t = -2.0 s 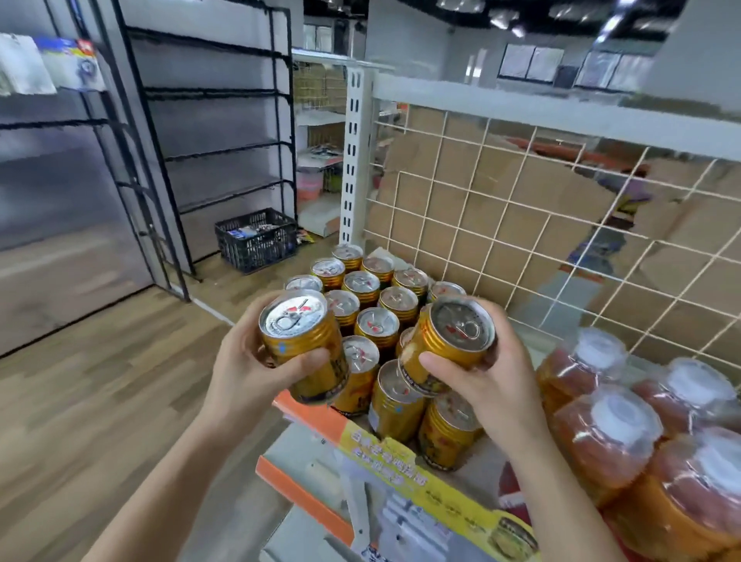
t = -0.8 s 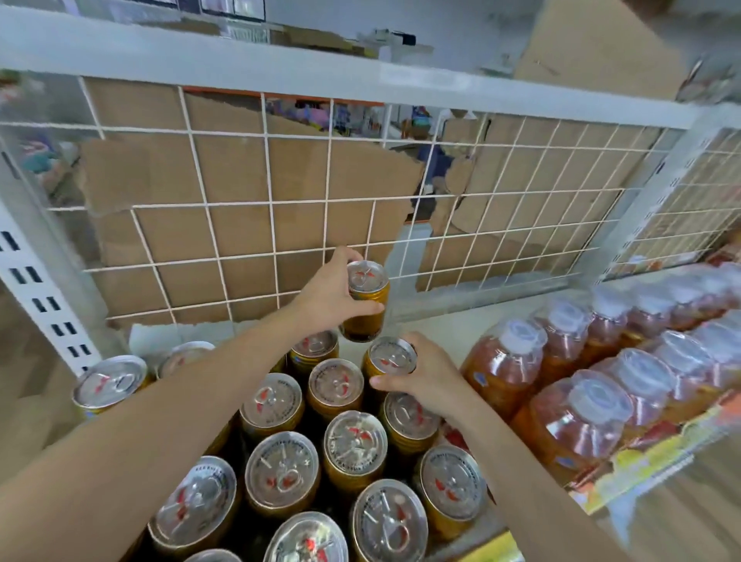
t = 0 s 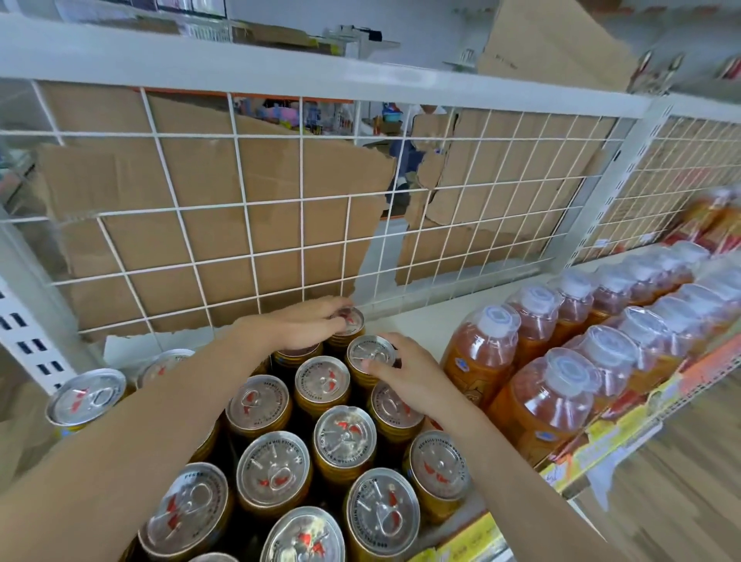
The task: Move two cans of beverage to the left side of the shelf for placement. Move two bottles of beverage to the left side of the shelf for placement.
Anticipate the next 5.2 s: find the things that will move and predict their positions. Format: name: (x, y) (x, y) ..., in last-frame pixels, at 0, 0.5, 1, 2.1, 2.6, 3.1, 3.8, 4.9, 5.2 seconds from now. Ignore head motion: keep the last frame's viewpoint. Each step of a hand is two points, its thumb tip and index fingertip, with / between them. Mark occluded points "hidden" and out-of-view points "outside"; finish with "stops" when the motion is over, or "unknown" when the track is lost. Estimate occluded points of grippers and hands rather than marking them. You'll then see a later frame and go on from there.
orange drink bottle with clear cap: hidden hidden hidden outside outside outside outside outside (735, 226)
left hand: (351, 322)/(353, 300) (356, 344)/(358, 307) (475, 536)/(456, 455) outside outside outside outside outside/(729, 211) outside/(716, 216)
right hand: (360, 357)/(366, 338) (395, 377)/(398, 321) outside/(653, 492) outside outside outside outside outside outside/(725, 218)

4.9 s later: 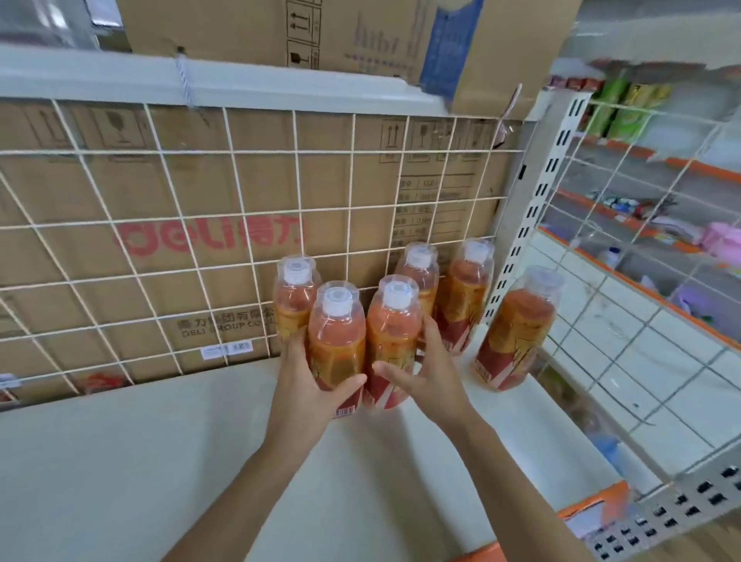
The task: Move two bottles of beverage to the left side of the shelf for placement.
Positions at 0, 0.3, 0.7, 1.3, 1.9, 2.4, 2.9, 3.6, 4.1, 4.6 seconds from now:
orange drink bottle with clear cap: (337, 348) (336, 349) (318, 398) (62, 525) outside hidden hidden hidden hidden hidden
orange drink bottle with clear cap: (393, 341) (392, 342) (387, 382) (302, 502) outside outside hidden hidden hidden hidden
left hand: (370, 377)/(321, 317) (367, 373)/(316, 321) (347, 434)/(313, 357) outside/(60, 476) outside unknown
right hand: (370, 361)/(402, 306) (363, 373)/(392, 318) (355, 421)/(390, 345) (246, 550)/(293, 494) outside outside unknown

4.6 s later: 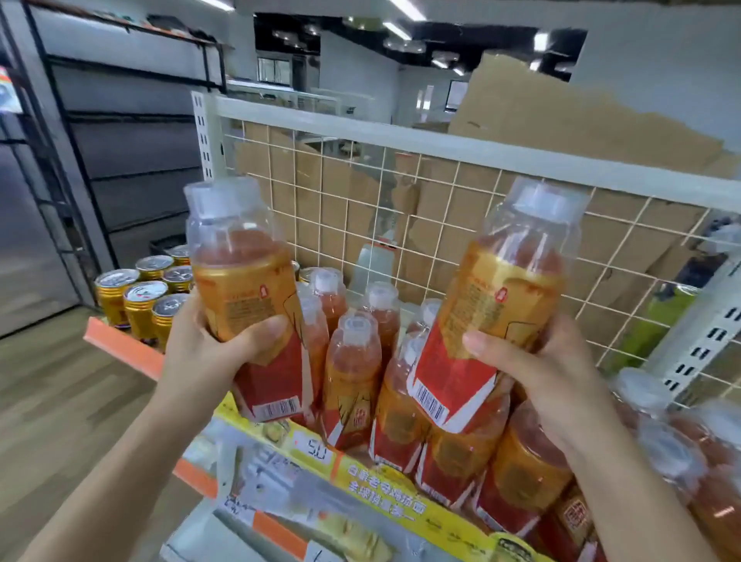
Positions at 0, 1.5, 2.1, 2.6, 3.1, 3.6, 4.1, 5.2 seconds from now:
orange drink bottle with clear cap: (248, 304) (373, 293) (364, 285) (355, 276) (351, 280) (351, 280) hidden hidden
orange drink bottle with clear cap: (492, 307) (406, 305) (398, 289) (402, 292) (405, 290) (405, 290) hidden hidden
left hand: (293, 342)/(267, 291) (360, 305)/(375, 292) unknown
right hand: (463, 356)/(469, 293) (399, 324)/(394, 304) (389, 268)/(389, 276) (398, 266)/(409, 279) (441, 291)/(460, 259) outside unknown

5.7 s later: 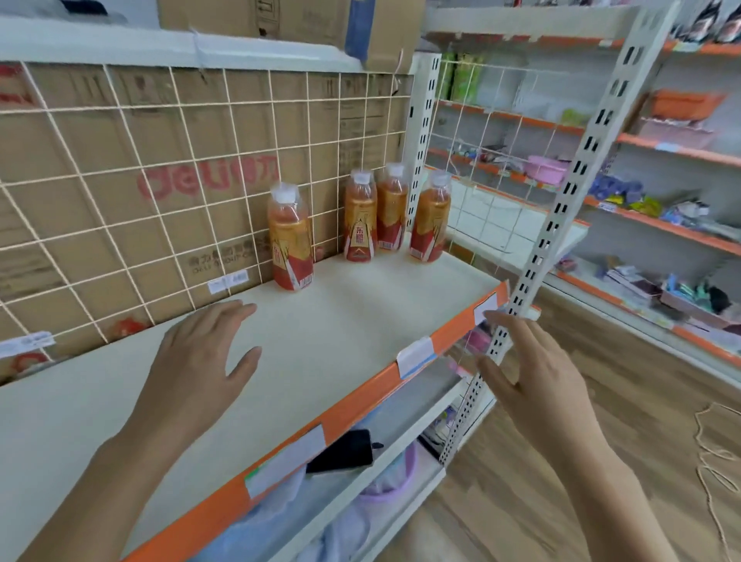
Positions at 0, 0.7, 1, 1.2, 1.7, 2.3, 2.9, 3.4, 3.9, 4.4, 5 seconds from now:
orange drink bottle with clear cap: (291, 238) (291, 238) (288, 239) (292, 235) (292, 262) (231, 355) (99, 458) outside hidden hidden hidden
orange drink bottle with clear cap: (360, 217) (360, 217) (358, 216) (357, 219) (351, 236) (382, 279) (370, 269) (278, 313) (87, 506) hidden hidden
left hand: (255, 344)/(250, 312) (291, 249)/(264, 224) (318, 254)/(276, 240) (325, 233)/(271, 237) (322, 265)/(271, 255) (270, 359)/(212, 344) (160, 435)/(68, 456) outside unknown
right hand: (478, 358)/(481, 317) (398, 231)/(401, 207) (366, 224)/(375, 189) (350, 223)/(366, 192) (346, 246)/(350, 218) (372, 298)/(375, 262) (363, 296)/(360, 252) (281, 348)/(268, 302) outside/(30, 506) unknown

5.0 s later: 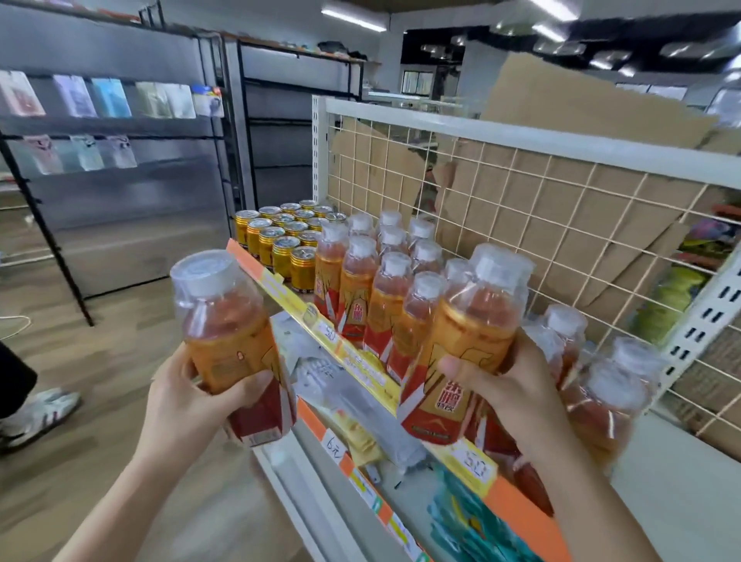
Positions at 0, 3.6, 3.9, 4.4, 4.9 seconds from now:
orange drink bottle with clear cap: (233, 350) (450, 254) (450, 254) (450, 254) hidden
orange drink bottle with clear cap: (464, 345) (485, 271) (485, 271) (485, 271) hidden
left hand: (265, 388)/(248, 352) (434, 235)/(458, 229) (406, 239)/(434, 231) (424, 388)/(469, 376) outside
right hand: (437, 369)/(453, 328) (485, 255)/(507, 236) (482, 289)/(519, 268) outside unknown

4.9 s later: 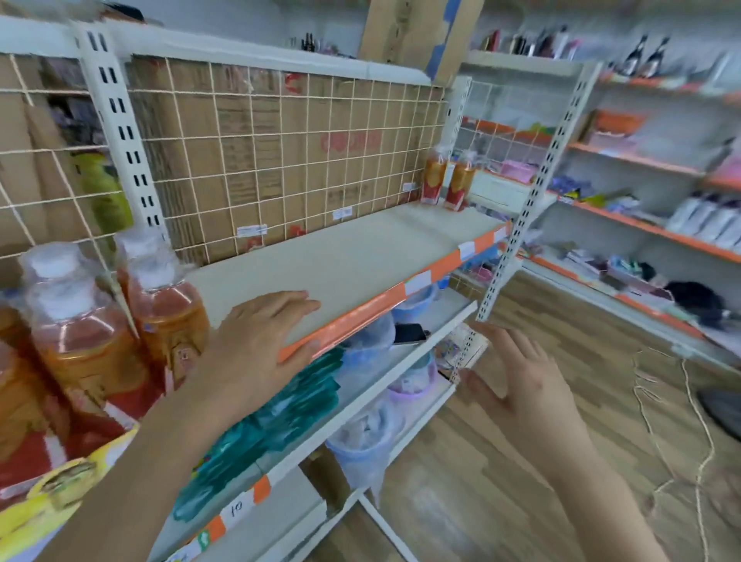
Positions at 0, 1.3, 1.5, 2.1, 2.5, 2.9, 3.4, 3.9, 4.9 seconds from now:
orange drink bottle with clear cap: (433, 175) (433, 175) (433, 175) (433, 175) (433, 175) (430, 183) (436, 201) (442, 216) (538, 301)
orange drink bottle with clear cap: (460, 181) (460, 181) (460, 181) (460, 181) (461, 180) (465, 183) (482, 192) (502, 186) (466, 228)
left hand: (325, 335)/(319, 307) (438, 223)/(432, 214) (441, 222)/(437, 211) (436, 185)/(429, 168) (448, 179)/(424, 166) (444, 188)/(422, 172) (454, 205)/(426, 191) (453, 219)/(434, 207) (540, 289)/(527, 297)
right hand: (466, 369)/(468, 326) (543, 224)/(541, 217) (538, 219)/(538, 208) (487, 181)/(490, 166) (456, 181)/(463, 171) (463, 183)/(463, 174) (486, 193)/(477, 185) (510, 190)/(494, 179) (487, 240)/(455, 217)

